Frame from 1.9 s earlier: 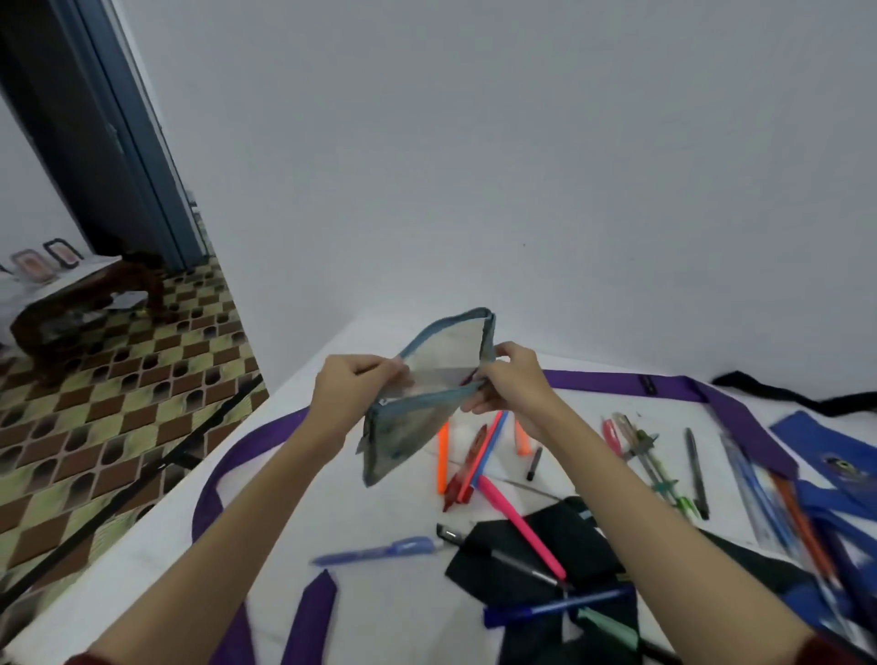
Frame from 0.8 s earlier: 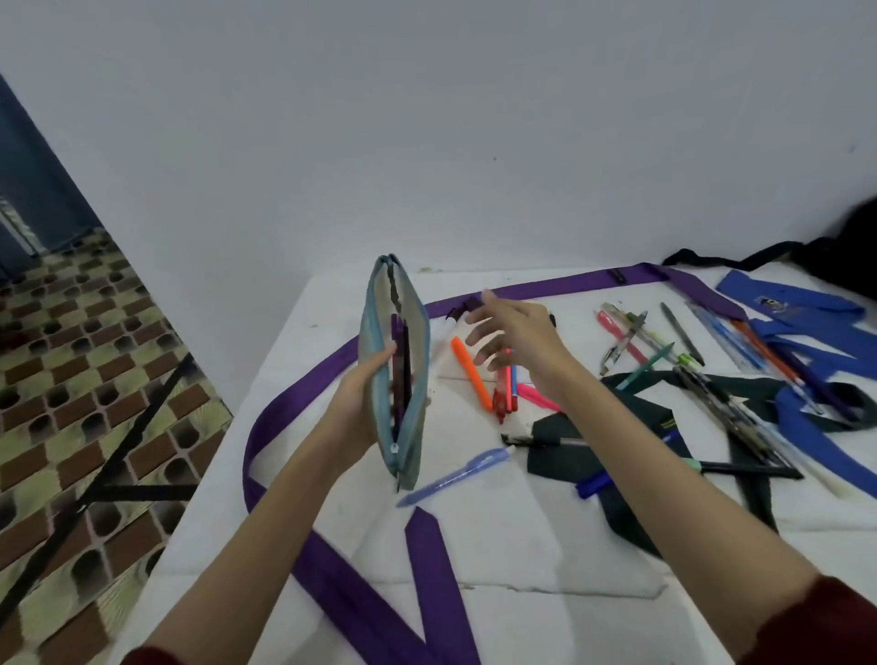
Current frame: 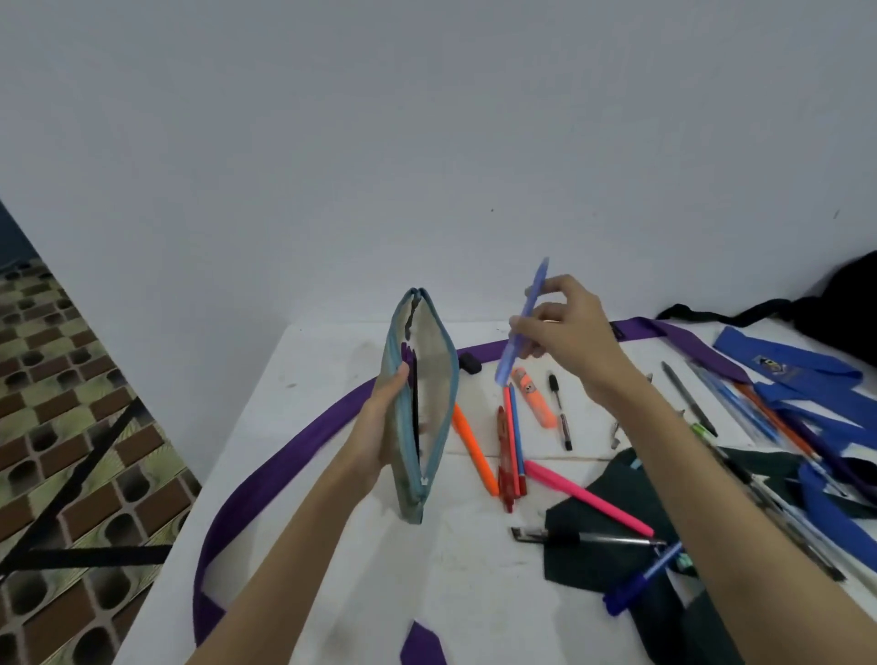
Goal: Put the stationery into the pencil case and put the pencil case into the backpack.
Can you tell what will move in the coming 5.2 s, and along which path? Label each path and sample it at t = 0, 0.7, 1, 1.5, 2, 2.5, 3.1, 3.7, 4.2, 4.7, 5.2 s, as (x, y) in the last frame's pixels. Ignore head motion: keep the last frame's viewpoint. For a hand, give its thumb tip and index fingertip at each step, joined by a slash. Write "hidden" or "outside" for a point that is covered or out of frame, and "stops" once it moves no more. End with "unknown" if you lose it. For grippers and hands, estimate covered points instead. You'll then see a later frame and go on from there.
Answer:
mesh pencil case with blue trim: (419, 402) (404, 390) (401, 388) (406, 385) (404, 394) (415, 396) (427, 400) (402, 394) (382, 390) (381, 391) (400, 394)
light blue pen: (522, 321) (410, 413) (409, 406) (412, 416) hidden hidden hidden hidden hidden hidden hidden
slim bright orange highlighter: (476, 450) (476, 450) (469, 442) (432, 315) (408, 416) (418, 420) (427, 421) (405, 413) (385, 409) (384, 410) (397, 405)
translucent red pen: (504, 458) (504, 458) (504, 458) (504, 458) (504, 458) (503, 460) (455, 326) (394, 388) (374, 385) (372, 385) hidden
blue pencil: (518, 436) (518, 436) (518, 436) (518, 436) (518, 436) (518, 436) (518, 436) (518, 436) (466, 418) (471, 415) (446, 306)
neon red pencil: (511, 440) (511, 440) (511, 440) (511, 440) (511, 440) (511, 440) (511, 440) (511, 440) (511, 440) (466, 417) (426, 327)
left hand: (409, 364)/(430, 371) (388, 368)/(406, 362) (389, 371)/(410, 363) (392, 368)/(414, 357) (391, 367)/(411, 369) (400, 372)/(420, 373) (412, 373)/(430, 367) (384, 365)/(404, 365) (370, 359)/(381, 362) (360, 363)/(379, 365) (381, 364)/(398, 370)
right hand: (513, 319)/(525, 297) (471, 330)/(468, 339) (448, 418)/(462, 415) (430, 289)/(447, 245) (453, 310)/(452, 309) (495, 416)/(510, 422) (468, 309)/(472, 313) (499, 382)/(508, 397) (465, 384)/(463, 389) (463, 395)/(472, 404) (439, 294)/(448, 270)

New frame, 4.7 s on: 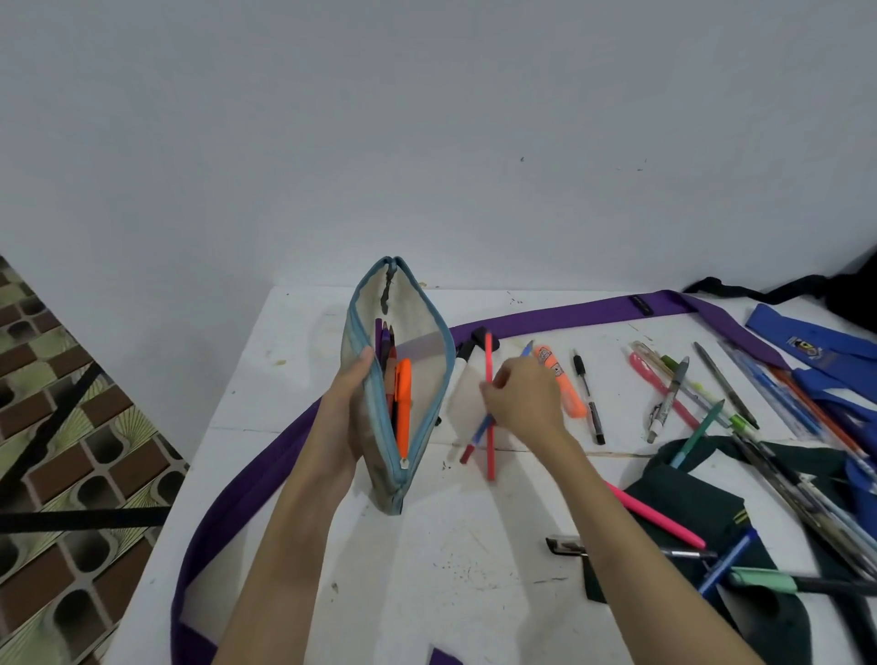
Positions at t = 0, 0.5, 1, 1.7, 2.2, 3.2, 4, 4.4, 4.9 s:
mesh pencil case with blue trim: (397, 381) (422, 386) (417, 385) (406, 383) (389, 378) (402, 381) (401, 382) (410, 385) (423, 395)
slim bright orange highlighter: (404, 407) (422, 403) (420, 417) (420, 415) (406, 403) (416, 403) (402, 400) (425, 406) (454, 412)
blue pencil: (496, 404) (489, 284) (463, 306) (417, 367) (403, 362) (374, 351) (378, 371) (381, 363) hidden
neon red pencil: (489, 406) (462, 309) (446, 304) (399, 337) (371, 357) (362, 346) hidden hidden hidden
white marker with black cap: (456, 373) (456, 373) (456, 373) (456, 373) (456, 373) (426, 346) (416, 386) (420, 388) (434, 394)
small black eraser: (484, 339) (484, 339) (484, 339) (484, 339) (484, 339) hidden (481, 344) (487, 280) (419, 348)
left hand: (374, 348)/(393, 347) (404, 353)/(416, 354) (381, 343)/(411, 342) (370, 340)/(408, 342) (370, 328)/(408, 350) (401, 360)/(401, 350) (388, 358)/(400, 352) (393, 356)/(403, 358) (409, 360)/(423, 363)
right hand: (488, 381)/(496, 391) (481, 268)/(492, 236) (456, 284)/(454, 287) (396, 329)/(415, 329) (487, 340)/(496, 360) (412, 340)/(433, 350) (487, 349)/(480, 347) (503, 276)/(503, 267) (432, 266)/(429, 269)

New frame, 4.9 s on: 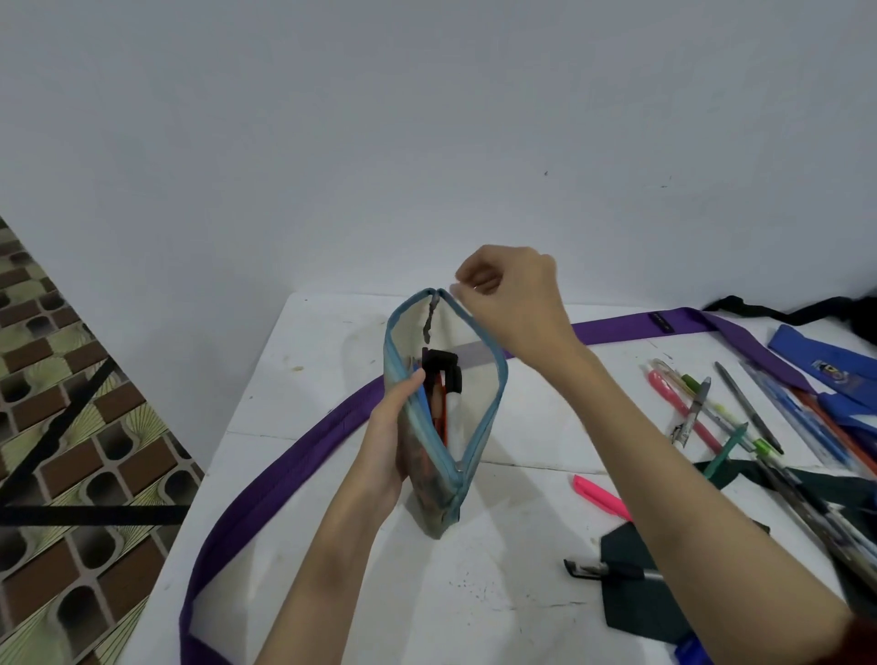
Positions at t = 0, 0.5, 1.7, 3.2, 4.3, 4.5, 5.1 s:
mesh pencil case with blue trim: (443, 409) (498, 428) (517, 438) (523, 430) (502, 429) (516, 429) (510, 434)
slim bright orange highlighter: (473, 428) (499, 435) (520, 449) (525, 433) hidden hidden hidden
white marker with black cap: (454, 409) (518, 436) (545, 454) (553, 451) (538, 427) (544, 437) (543, 466)
small black eraser: (440, 361) (497, 383) (519, 401) (521, 386) (510, 384) (519, 384) (550, 408)
pink highlighter: (602, 498) (602, 498) (649, 527) (518, 438) (499, 431) (506, 431) (507, 428)
clear black gel pen: (617, 572) (617, 572) (617, 572) (668, 536) (521, 428) (528, 436) (563, 466)
thin ballpoint with black cap: (609, 410) (609, 410) (609, 410) (609, 410) (602, 399) (603, 389) (524, 431)
left hand: (430, 373)/(443, 376) (499, 400)/(492, 393) (503, 398)/(512, 400) (512, 406)/(508, 385) (501, 405)/(518, 408) (509, 410)/(513, 400) (511, 409)/(505, 390)
right hand: (457, 280)/(453, 282) (574, 376)/(586, 389) (583, 495)/(607, 489) (600, 481)/(606, 476) (596, 411)/(615, 404) (604, 391)/(604, 395) (511, 402)/(522, 387)

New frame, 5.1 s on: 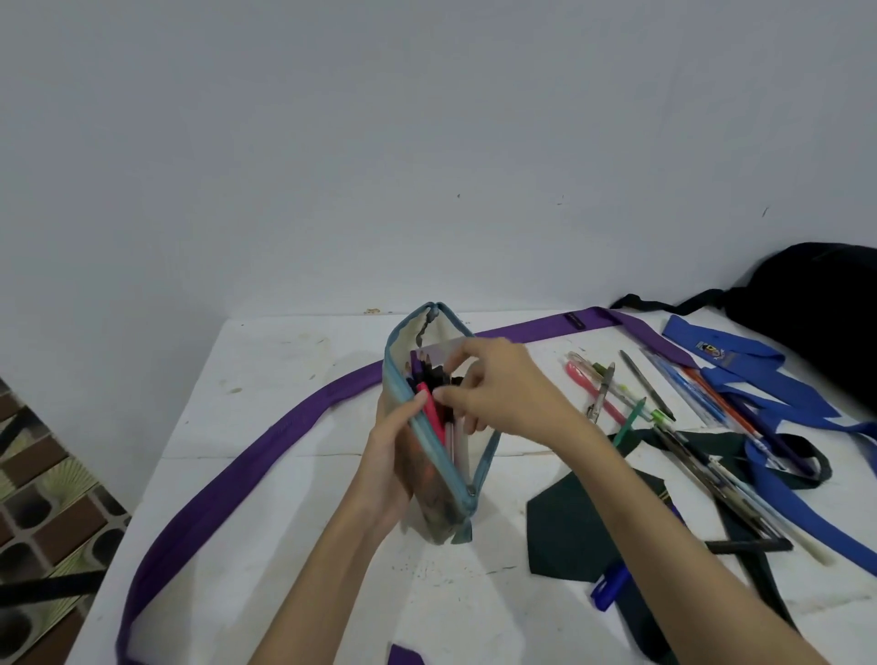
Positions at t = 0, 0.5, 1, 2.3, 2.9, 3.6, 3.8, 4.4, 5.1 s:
mesh pencil case with blue trim: (437, 422) (491, 449) (570, 474) (687, 461) (653, 458) (595, 413) (558, 413) (598, 413) (638, 413)
white marker with black cap: (460, 441) (511, 452) (581, 475) (709, 452) (678, 439) (616, 394) (577, 397) (613, 397) (604, 389)
small black eraser: (470, 395) (494, 410) (555, 424) (688, 410) (661, 403) (597, 364) (558, 368) (592, 367) hidden
pink highlighter: (430, 414) (478, 445) (549, 456) (682, 462) (650, 453) (587, 407) (548, 408) (583, 401) (632, 396)
clear black gel pen: (471, 436) (492, 452) (560, 455) hidden hidden hidden hidden hidden hidden
pen with dark blue cap: (612, 583) (634, 581) (790, 412) (712, 461) (679, 469) (619, 410) (574, 407) (615, 402) (667, 387)
black pen with mint cap: (740, 546) (740, 546) (740, 546) (740, 546) (775, 436) (573, 388) (536, 391) (573, 386) (617, 379)
teal pen: (628, 422) (628, 422) (628, 422) (628, 422) (628, 422) (628, 422) (608, 443) (717, 271) (627, 365)
left hand: (432, 397)/(432, 385) (496, 433)/(481, 419) (589, 465)/(529, 420) (674, 421)/(685, 437) (650, 422)/(657, 435) (583, 381)/(592, 394) (554, 383)/(549, 394) (590, 376)/(586, 391) (629, 368)/(632, 383)
right hand: (432, 391)/(441, 377) (639, 562)/(617, 542) (721, 377)/(772, 370) (769, 362)/(760, 365) (759, 424)/(731, 372) (686, 331)/(672, 331) (633, 433)/(604, 428) (727, 276)/(726, 274) (645, 408)/(690, 405)

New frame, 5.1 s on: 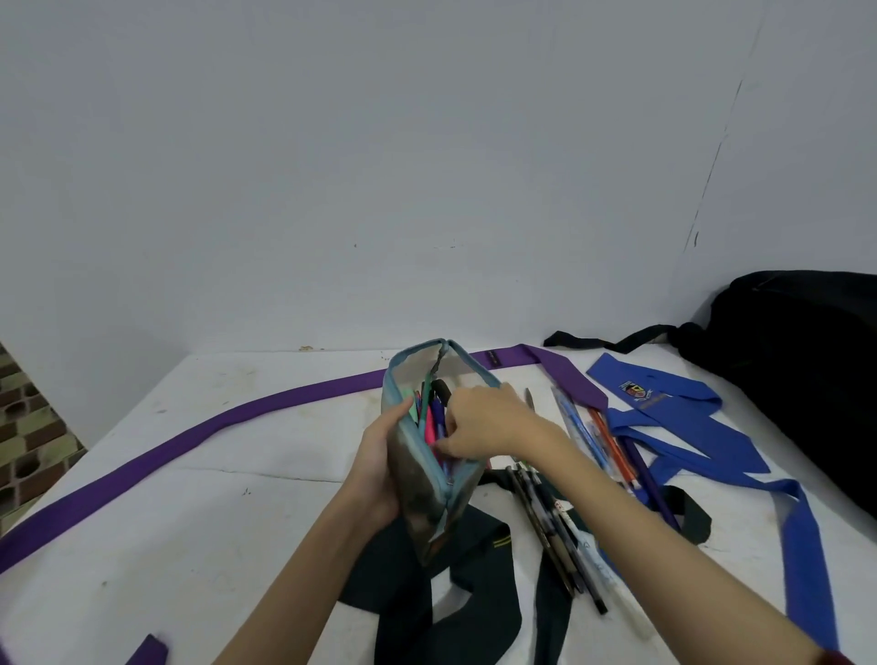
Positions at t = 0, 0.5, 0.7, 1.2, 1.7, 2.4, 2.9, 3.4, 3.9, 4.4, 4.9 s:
mesh pencil case with blue trim: (433, 446) (386, 432) (353, 430) (375, 429) (421, 438) (382, 429) (432, 415) (390, 431) (402, 424) (424, 420) (405, 429)
white marker with black cap: (416, 421) (410, 415) (378, 412) (399, 411) (450, 418) (406, 412) (411, 413) (415, 413) (423, 407) (426, 410) (428, 412)
pink highlighter: (429, 428) (374, 422) (340, 420) (363, 417) (413, 429) (370, 425) (419, 400) (377, 420) (385, 411) (413, 408) (392, 419)
pen with dark blue cap: (438, 418) (387, 409) (353, 409) (376, 408) (429, 409) (385, 406) (389, 408) (393, 410) (402, 402) stops
black pen with mint cap: (414, 410) (354, 400) (322, 402) (345, 399) (396, 405) (351, 398) (401, 377) (360, 401) hidden hidden hidden
teal pen: (425, 398) (377, 402) (342, 401) (364, 396) hidden hidden hidden hidden hidden hidden hidden
gray and clear retractable pen: (471, 430) (471, 430) (462, 440) (483, 313) (420, 413) (377, 409) (381, 408) (384, 408) (391, 397) stops
translucent pink pen: (467, 430) (467, 430) (467, 430) (467, 430) (467, 430) (484, 358) (443, 403) (402, 411) (410, 411) (438, 415) (415, 416)
clear beige pen: (484, 418) (484, 418) (484, 418) (484, 418) (484, 418) (484, 418) (484, 418) (490, 413) (479, 347) (402, 381) (380, 395)
left hand: (417, 399)/(441, 416) (367, 401)/(387, 407) (333, 400)/(352, 407) (354, 394)/(378, 408) (403, 400)/(426, 413) (363, 400)/(382, 403) (415, 382)/(434, 391) (370, 399)/(393, 411) (381, 391)/(398, 396) (403, 382)/(426, 394) (378, 392)/(398, 402)
right hand: (430, 439)/(460, 437) (470, 332)/(477, 364) (479, 416)/(460, 412) (482, 318)/(474, 313) (451, 364)/(423, 359) (479, 355)/(486, 357) (427, 364)/(455, 380) (492, 416)/(498, 415) (476, 346)/(481, 362) (418, 362)/(434, 388) (505, 422)/(514, 425)

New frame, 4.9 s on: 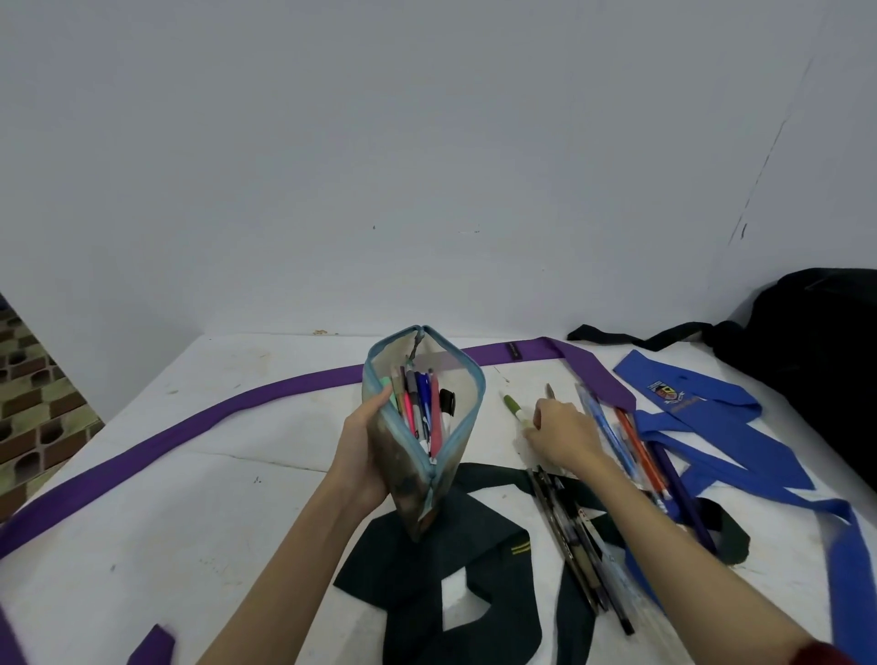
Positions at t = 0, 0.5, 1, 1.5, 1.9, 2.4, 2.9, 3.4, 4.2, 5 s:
mesh pencil case with blue trim: (422, 425) (439, 419) (446, 412) (446, 409) (454, 408) (462, 413) (463, 418) (491, 424) (450, 420) (486, 430)
white marker with black cap: (447, 409) (459, 404) (471, 400) hidden hidden hidden hidden hidden hidden hidden
pink highlighter: (408, 414) (428, 404) (433, 398) (429, 393) (443, 393) (449, 399) (450, 404) (476, 407) hidden hidden
pen with dark blue cap: (423, 402) (444, 396) hidden hidden hidden hidden hidden hidden hidden hidden
translucent pink pen: (436, 415) (458, 417) (464, 396) (460, 394) (476, 397) (498, 402) (499, 409) (495, 410) (488, 412) hidden
clear beige pen: (399, 392) (414, 384) (430, 376) hidden hidden hidden hidden hidden hidden hidden
green and white pen: (528, 425) (466, 381) (449, 388) (448, 385) (462, 384) (469, 396) (472, 403) (497, 402) (461, 402) (492, 409)
slim dark gray pen: (551, 394) (551, 394) (551, 394) (532, 337) (479, 378) (487, 397) (492, 401) (488, 400) (482, 397) hidden
slim dark brown pen: (559, 536) (559, 536) (559, 536) (559, 536) (559, 536) (559, 536) (563, 519) (524, 365) (441, 393) (472, 397)
clear pen with tan grip: (570, 537) (570, 537) (570, 537) (570, 537) (570, 537) (570, 537) (570, 537) (570, 537) (570, 538) (539, 356)
left hand: (395, 386)/(415, 396) (421, 379)/(438, 392) (424, 370)/(437, 388) (424, 368)/(437, 384) (434, 367)/(453, 381) (441, 375)/(461, 382) (442, 378)/(459, 386) (470, 381)/(492, 386) (431, 378)/(450, 380) (464, 386)/(485, 392)
right hand: (526, 420)/(535, 423) (450, 372)/(465, 385) (559, 390)/(570, 404) (517, 329)/(526, 349) (477, 348)/(501, 365) (559, 408)/(566, 427) (535, 457)/(557, 469) (527, 315)/(530, 313) (533, 496)/(557, 485) (560, 317)/(562, 321)

